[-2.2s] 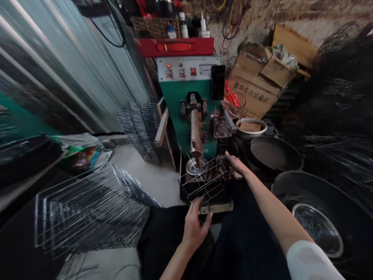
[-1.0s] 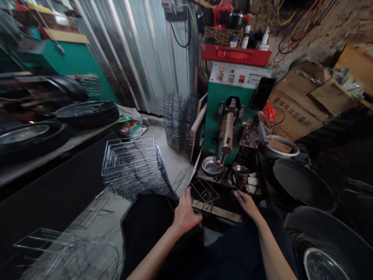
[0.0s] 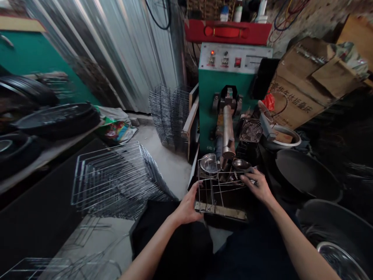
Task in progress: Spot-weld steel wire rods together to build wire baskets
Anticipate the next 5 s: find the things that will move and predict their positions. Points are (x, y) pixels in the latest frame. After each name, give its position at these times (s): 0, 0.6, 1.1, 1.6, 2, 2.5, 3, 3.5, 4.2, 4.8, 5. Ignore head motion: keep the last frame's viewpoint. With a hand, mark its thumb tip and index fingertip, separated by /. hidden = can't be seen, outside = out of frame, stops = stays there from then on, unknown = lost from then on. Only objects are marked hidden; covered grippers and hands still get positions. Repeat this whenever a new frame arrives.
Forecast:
wire basket with arched handle: (216, 191) (216, 187) (216, 179) (217, 177) (217, 176) (218, 176) (219, 186) outside (228, 275) (228, 265) (230, 264)
left hand: (202, 211)/(201, 181) (204, 210)/(200, 181) (205, 201)/(202, 174) (206, 198)/(203, 171) (207, 196)/(204, 170) (208, 194)/(205, 170) (209, 218)/(204, 189) outside (205, 191)/(207, 188) (210, 185)/(210, 187) (213, 184)/(213, 187)
right hand: (241, 177)/(243, 184) (238, 171)/(243, 178) (238, 165)/(245, 173) (238, 164)/(245, 172) (238, 164)/(244, 171) (254, 164)/(251, 168) (263, 177)/(258, 181) (284, 204)/(281, 208) (242, 194)/(240, 191) (240, 191)/(240, 189) (241, 190)/(240, 187)

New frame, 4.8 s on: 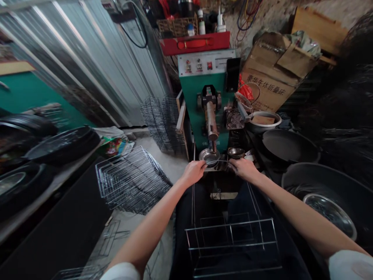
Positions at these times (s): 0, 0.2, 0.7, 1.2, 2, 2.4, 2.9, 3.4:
wire basket with arched handle: (228, 218) (230, 218) (228, 210) (228, 203) (228, 205) (229, 204) (230, 205) (226, 212)
left hand: (205, 166)/(206, 168) (207, 165)/(208, 168) (207, 160)/(207, 163) (205, 157)/(206, 160) (204, 157)/(204, 161) (204, 157)/(205, 161) (204, 157)/(205, 160) (202, 162)/(202, 161)
right hand: (229, 165)/(230, 165) (230, 164)/(230, 164) (231, 159)/(229, 159) (227, 155)/(226, 155) (226, 155)/(224, 155) (226, 156)/(224, 155) (226, 155)/(225, 155) (236, 166)/(240, 174)

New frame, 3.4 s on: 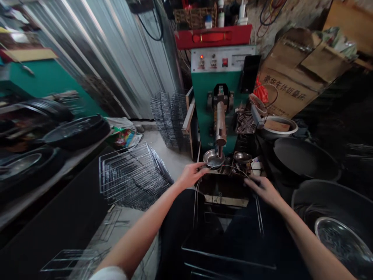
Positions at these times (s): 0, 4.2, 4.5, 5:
wire basket with arched handle: (227, 229) (208, 176) (208, 173) (206, 176)
left hand: (206, 168)/(207, 166) (201, 199)/(196, 179) stops

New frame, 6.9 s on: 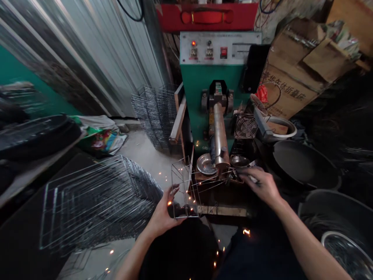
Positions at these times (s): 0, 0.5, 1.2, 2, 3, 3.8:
wire basket with arched handle: (191, 189) (196, 199) (188, 198) (181, 183) (179, 173) (178, 162)
left hand: (185, 216)/(176, 185) (189, 233)/(179, 202) (164, 257)/(156, 191) (158, 254)/(154, 188) (157, 212)/(151, 169) (151, 183)/(152, 151)
right hand: (243, 176)/(240, 173) (340, 264)/(350, 279) (341, 247)/(339, 250) (231, 190)/(220, 187) (227, 182)/(219, 179) (231, 176)/(227, 177)

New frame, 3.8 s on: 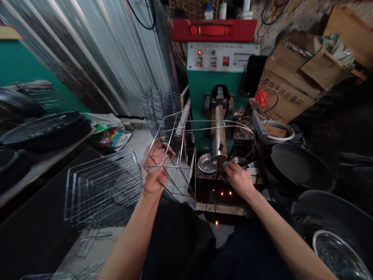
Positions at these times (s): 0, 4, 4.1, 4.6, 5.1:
rectangular wire basket: hidden hidden (205, 205) (200, 200) (197, 190)
U-shaped steel wire rod: hidden (366, 208) (316, 190) (250, 205) (236, 185)
right hand: (228, 171)/(224, 172) outside (349, 207)/(335, 204) (264, 199)/(261, 198) (255, 176)/(262, 186)

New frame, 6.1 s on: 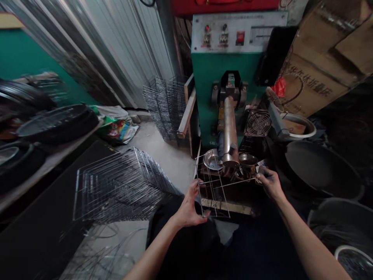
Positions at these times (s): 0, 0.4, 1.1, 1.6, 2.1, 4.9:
rectangular wire basket: (211, 187) (213, 182) (215, 180) (216, 179) (216, 179) hidden
U-shaped steel wire rod: (239, 180) (238, 177) (242, 174) (241, 173) (242, 173) (287, 179)
left hand: (206, 213)/(201, 182) (208, 208)/(203, 178) (212, 203)/(204, 172) stops
right hand: (255, 173)/(264, 180) (253, 170)/(263, 177) (255, 166)/(261, 173) (254, 165)/(259, 171) (255, 165)/(260, 171) (332, 180)/(329, 190)

